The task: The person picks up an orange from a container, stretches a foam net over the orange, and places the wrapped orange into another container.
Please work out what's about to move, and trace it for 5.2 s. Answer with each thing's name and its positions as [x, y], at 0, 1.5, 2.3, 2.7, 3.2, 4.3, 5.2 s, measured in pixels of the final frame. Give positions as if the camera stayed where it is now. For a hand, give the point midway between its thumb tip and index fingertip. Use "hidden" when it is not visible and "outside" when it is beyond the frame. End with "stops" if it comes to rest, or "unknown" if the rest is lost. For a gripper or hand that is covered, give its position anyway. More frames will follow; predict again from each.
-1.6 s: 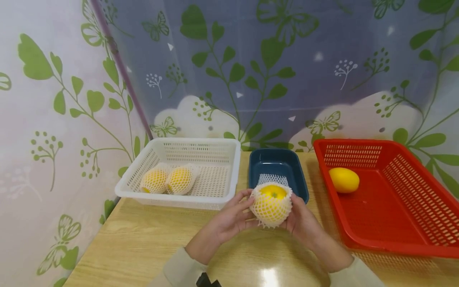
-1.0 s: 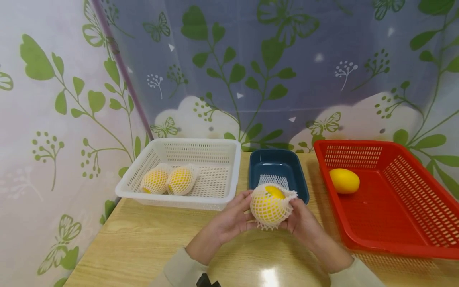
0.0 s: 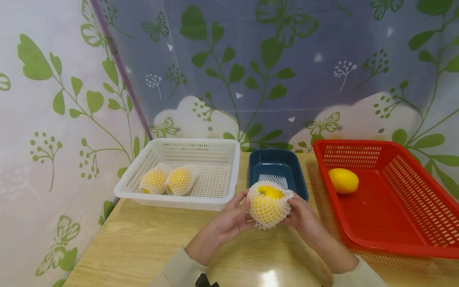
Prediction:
orange wrapped in white foam net: [269, 205] [270, 209] [270, 215] [270, 215] [268, 222] [272, 222] [266, 214]
left hand: [253, 191] [254, 189] [258, 199] [258, 198] [258, 207] [261, 202] [257, 196]
right hand: [279, 191] [278, 192] [272, 201] [273, 199] [272, 204] [275, 205] [273, 199]

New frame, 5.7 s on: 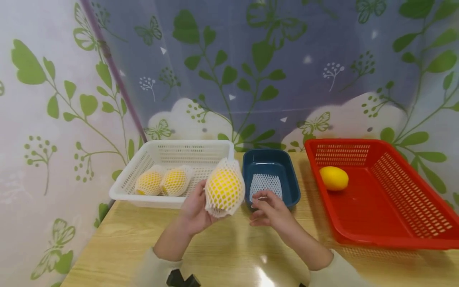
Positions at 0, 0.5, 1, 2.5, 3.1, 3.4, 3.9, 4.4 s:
orange wrapped in white foam net: [224, 189] [183, 169] [172, 168] [189, 147] [199, 157] [197, 162] stops
left hand: [222, 177] [183, 157] [173, 155] [195, 146] [204, 157] [202, 161] [203, 164] [204, 157]
right hand: [252, 196] [228, 192] [215, 183] [219, 182] stops

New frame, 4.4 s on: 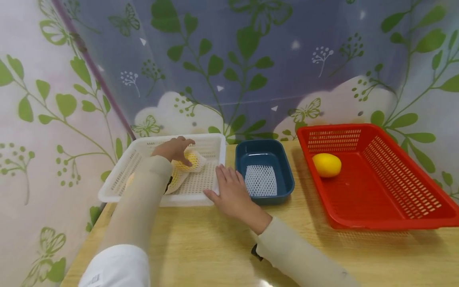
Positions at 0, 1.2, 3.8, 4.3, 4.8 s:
bare yellow orange: [327, 165] [327, 165] hidden [332, 158] [331, 155]
left hand: [195, 153] [270, 165] unknown
right hand: [212, 176] [306, 153] unknown

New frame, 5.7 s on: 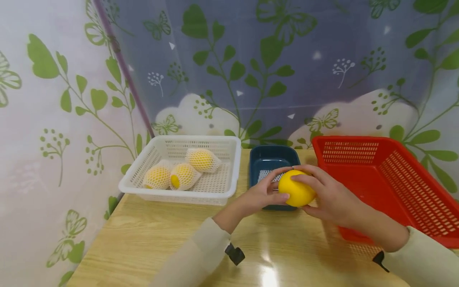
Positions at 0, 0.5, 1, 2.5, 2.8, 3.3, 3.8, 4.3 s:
bare yellow orange: [297, 188] [286, 198] [279, 202] [271, 225] [271, 227] stops
left hand: [288, 179] [282, 189] [277, 200] [268, 216] [268, 220] [268, 220] [269, 219] [270, 217]
right hand: [294, 191] [284, 199] [284, 187] [267, 220] [267, 224] [267, 225] [271, 210] [275, 183]

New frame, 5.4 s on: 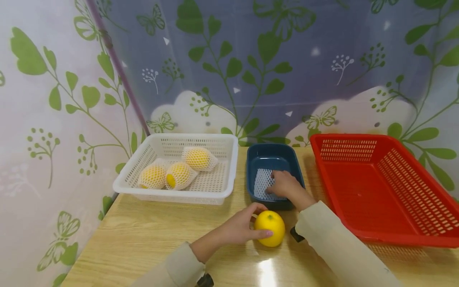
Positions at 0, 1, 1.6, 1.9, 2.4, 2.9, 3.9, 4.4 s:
white foam net sleeve: [268, 184] [269, 184] [268, 176] [272, 177] [273, 198] [271, 207] [262, 203] [260, 201]
left hand: [268, 217] [267, 217] [262, 207] [257, 195] [249, 175] [257, 188] [255, 192] [259, 192]
right hand: [267, 182] [273, 183] [274, 174] [277, 176] [272, 193] [268, 204] [266, 188] [271, 193]

